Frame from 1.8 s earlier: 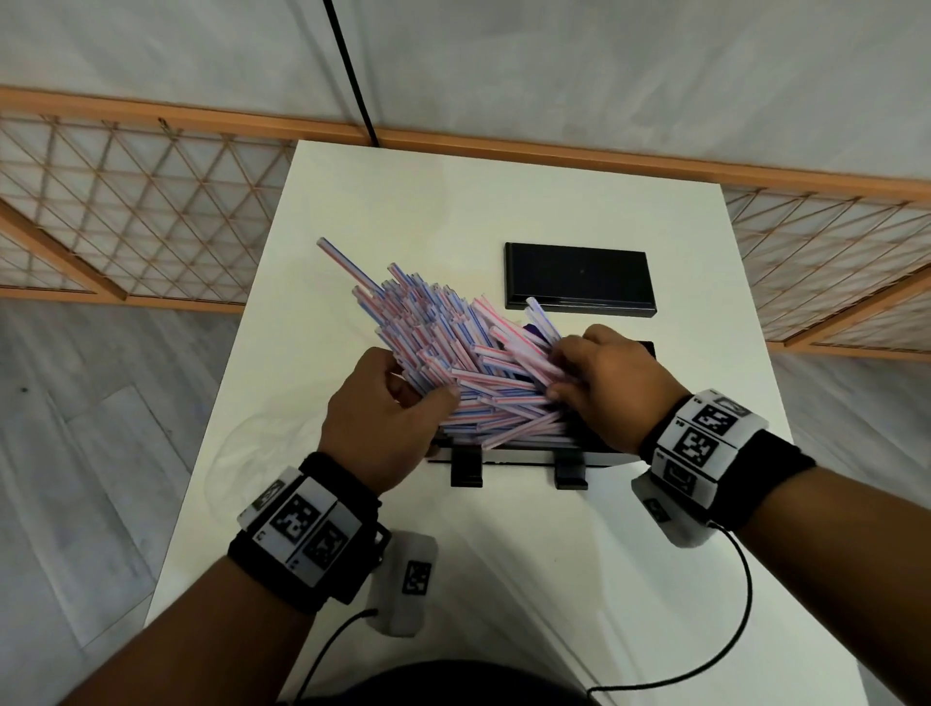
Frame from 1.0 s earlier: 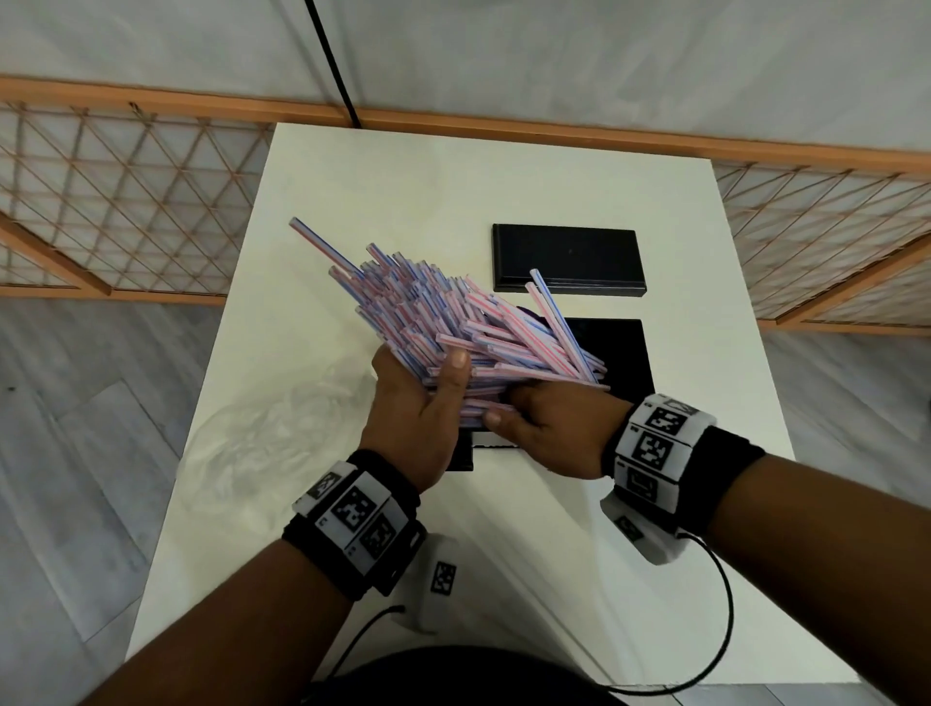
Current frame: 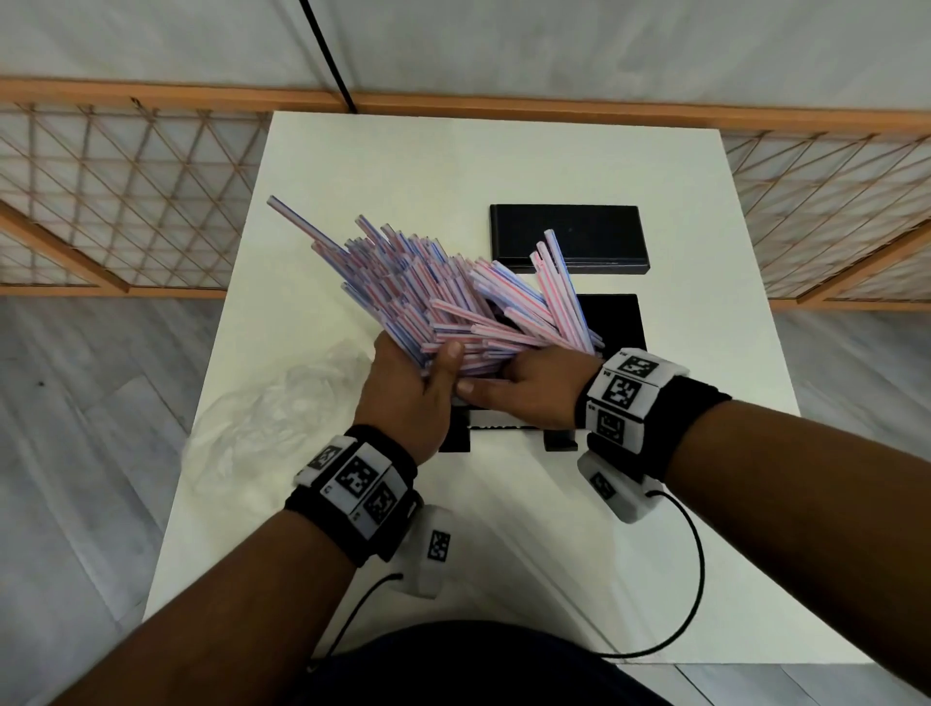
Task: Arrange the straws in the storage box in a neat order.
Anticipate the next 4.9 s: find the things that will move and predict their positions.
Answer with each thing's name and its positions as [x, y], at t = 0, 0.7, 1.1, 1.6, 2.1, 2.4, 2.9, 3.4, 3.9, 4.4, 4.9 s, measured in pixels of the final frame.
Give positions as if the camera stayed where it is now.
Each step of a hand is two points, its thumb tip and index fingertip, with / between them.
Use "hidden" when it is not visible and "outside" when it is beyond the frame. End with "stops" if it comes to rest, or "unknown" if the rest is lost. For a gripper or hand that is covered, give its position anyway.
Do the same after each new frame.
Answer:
left hand: [448, 343]/[414, 321] [448, 321]/[410, 299] [434, 315]/[410, 307] [429, 305]/[394, 292] [441, 307]/[403, 291] [420, 303]/[393, 296] [404, 300]/[397, 288] [397, 295]/[392, 287] [402, 301]/[388, 295] [406, 303]/[396, 305] [417, 295]/[409, 286]
right hand: [459, 382]/[443, 353] [465, 387]/[482, 380] [456, 384]/[449, 361] [462, 388]/[473, 388] [464, 386]/[517, 405] [470, 388]/[518, 400] [458, 376]/[495, 391] [449, 396]/[464, 388] [435, 399]/[453, 382] [438, 414]/[454, 394] [439, 409]/[475, 397]

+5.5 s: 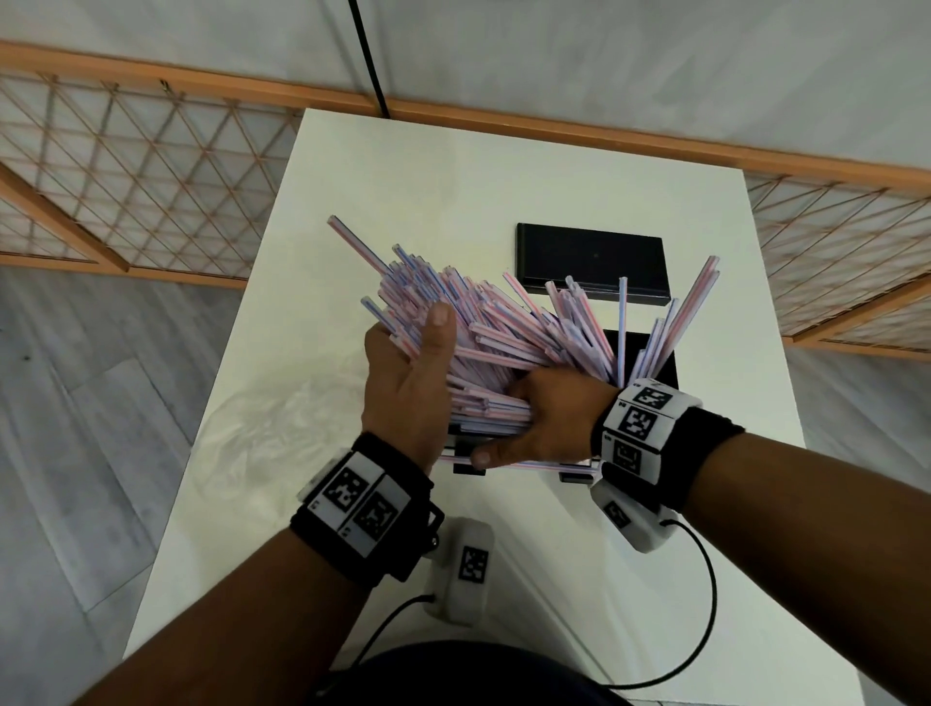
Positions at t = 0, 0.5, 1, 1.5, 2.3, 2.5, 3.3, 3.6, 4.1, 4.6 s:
bundle of pink and blue striped straws: [487, 344] [486, 338] [488, 350] [493, 350] [482, 346] [486, 350] [468, 344] [467, 344] [477, 348] [480, 351]
left hand: [433, 298]/[421, 308] [499, 387]/[427, 336] [507, 395]/[446, 349] [519, 388]/[459, 346] [415, 351]/[426, 316] [405, 348]/[392, 317] [458, 310]/[440, 308] [444, 297]/[434, 300] [448, 305]/[422, 309] [466, 312]/[432, 310]
right hand: [469, 458]/[511, 437] [479, 438]/[512, 408] [632, 387]/[690, 407] [611, 353]/[650, 352] [532, 406]/[523, 363] [567, 419]/[572, 381] [513, 403]/[541, 350] [503, 406]/[509, 367] [519, 413]/[571, 338] [540, 401]/[574, 378]

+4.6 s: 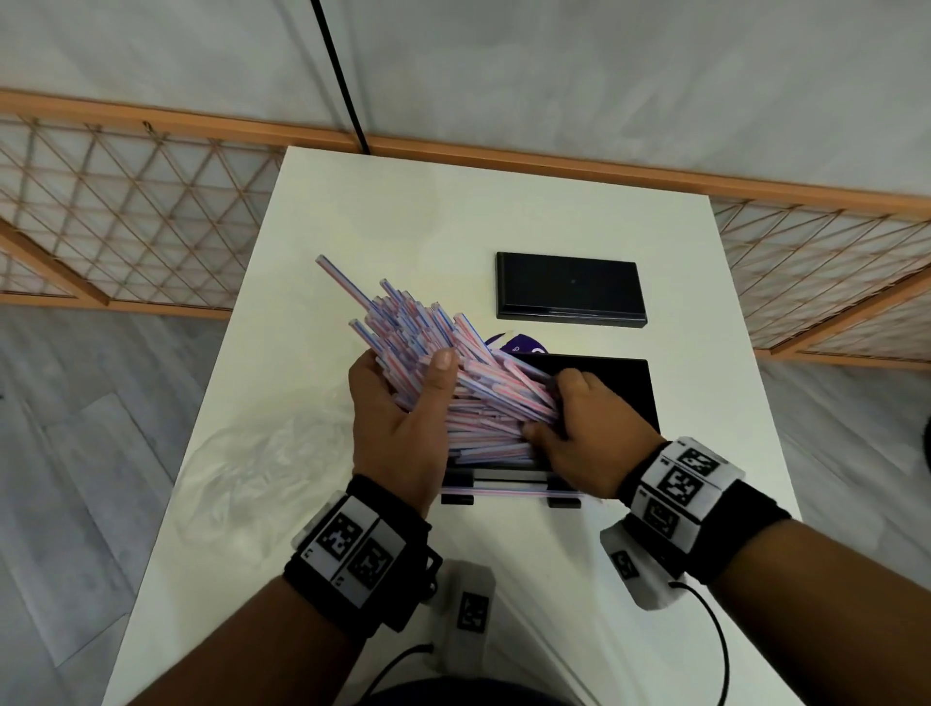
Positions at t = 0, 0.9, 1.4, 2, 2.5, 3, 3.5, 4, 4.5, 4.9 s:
bundle of pink and blue striped straws: [463, 383] [443, 378] [455, 384] [462, 378] [452, 382] [456, 380] [461, 388] stops
left hand: [446, 348]/[414, 345] [378, 335]/[392, 329] [434, 355]/[418, 341] [475, 345]/[446, 320] [402, 328]/[399, 329] [419, 342]/[423, 337] [436, 345]/[407, 338] [443, 360]/[408, 330] [454, 359]/[406, 336] [449, 353]/[415, 337]
right hand: [524, 430]/[556, 405] [500, 432]/[493, 391] [493, 461]/[514, 390] [454, 449]/[477, 362] [491, 448]/[521, 394] [483, 452]/[512, 413] [518, 461]/[548, 410] [520, 480]/[540, 438] [512, 482]/[531, 440] [457, 466]/[484, 428]

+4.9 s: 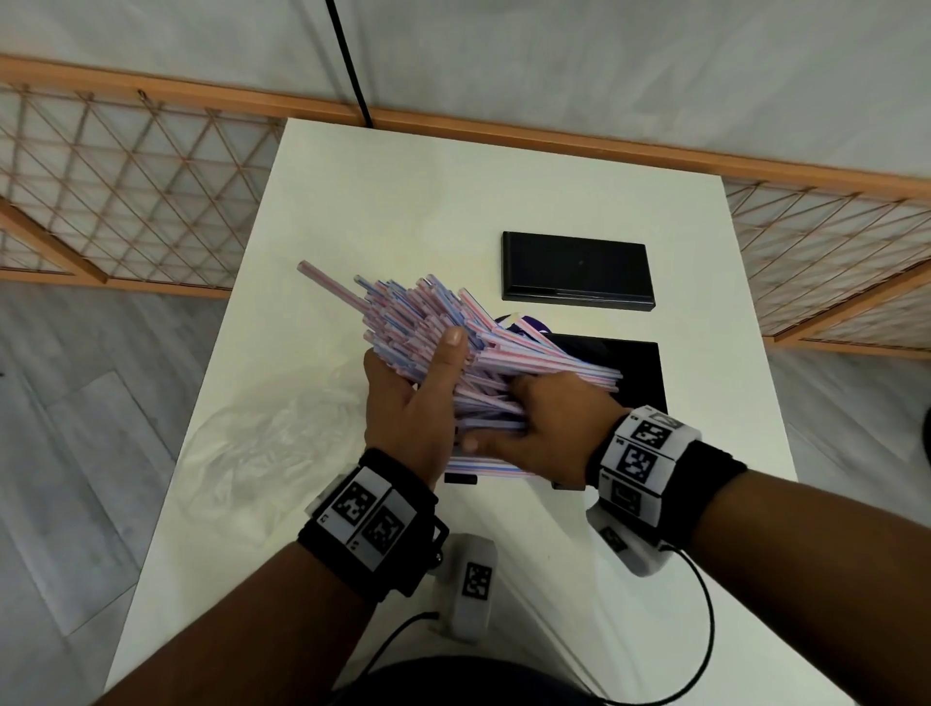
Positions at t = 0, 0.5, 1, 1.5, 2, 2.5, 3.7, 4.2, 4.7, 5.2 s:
left hand: [456, 332]/[420, 316] [470, 345]/[422, 323] [450, 319]/[417, 309] [459, 331]/[419, 312] [481, 359]/[444, 324] [481, 353]/[447, 327] [404, 319]/[406, 318] [461, 335]/[426, 317] [477, 340]/[430, 315] [453, 339]/[417, 315]
right hand: [463, 447]/[489, 410] [506, 462]/[521, 404] [484, 457]/[508, 419] [445, 463]/[473, 426] [475, 450]/[518, 418] [488, 469]/[503, 421] [463, 474]/[487, 424] [478, 481]/[522, 440] [457, 480]/[488, 438] [491, 484]/[504, 441]

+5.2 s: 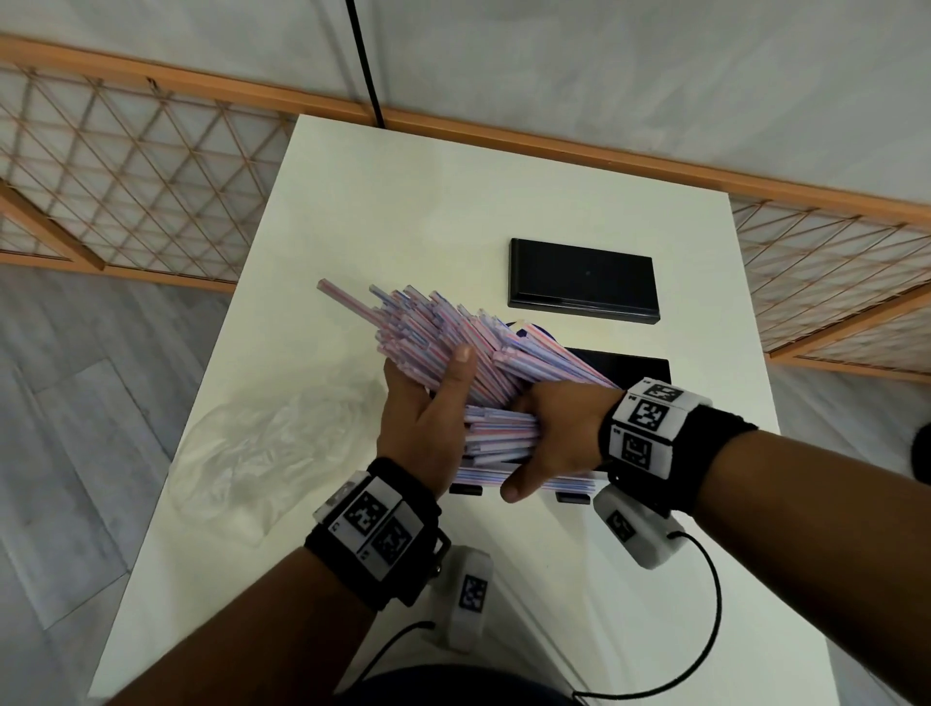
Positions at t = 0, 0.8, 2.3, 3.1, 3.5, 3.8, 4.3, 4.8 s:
bundle of pink and blue striped straws: [477, 376] [484, 376] [484, 384] [484, 382] [483, 386] [455, 367] [517, 404] [532, 411]
left hand: [466, 346]/[428, 320] [491, 377]/[444, 348] [479, 313]/[445, 310] [501, 353]/[452, 332] [481, 390]/[407, 423] [590, 383]/[584, 381] [570, 366]/[558, 341] [573, 326]/[567, 340]
right hand: [496, 493]/[510, 450] [513, 475]/[534, 437] [535, 443]/[533, 412] [504, 421]/[536, 404] [504, 466]/[522, 388] [505, 494]/[495, 406] [507, 464]/[504, 399] [527, 479]/[527, 393]

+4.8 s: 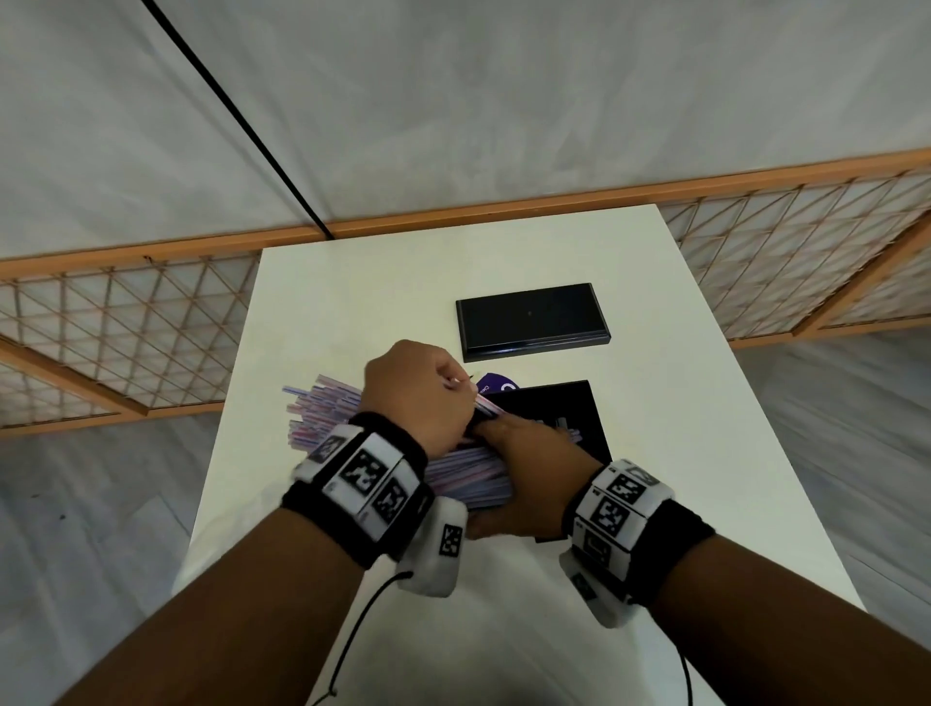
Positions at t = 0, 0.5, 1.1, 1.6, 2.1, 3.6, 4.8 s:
bundle of pink and blue striped straws: [454, 463] [456, 462] [413, 453] [413, 459] [410, 463] [445, 467] [411, 461]
left hand: [467, 377]/[466, 391] [443, 432]/[448, 436] [292, 370]/[296, 367] [353, 366]/[354, 375] [354, 390]/[349, 419] [453, 358]/[464, 381] [235, 342]/[220, 380]
right hand: [458, 530]/[462, 445] [464, 451]/[490, 453] [415, 535]/[432, 430] [409, 539]/[420, 437] [412, 544]/[414, 433] [471, 475]/[457, 442] [405, 528]/[440, 446]

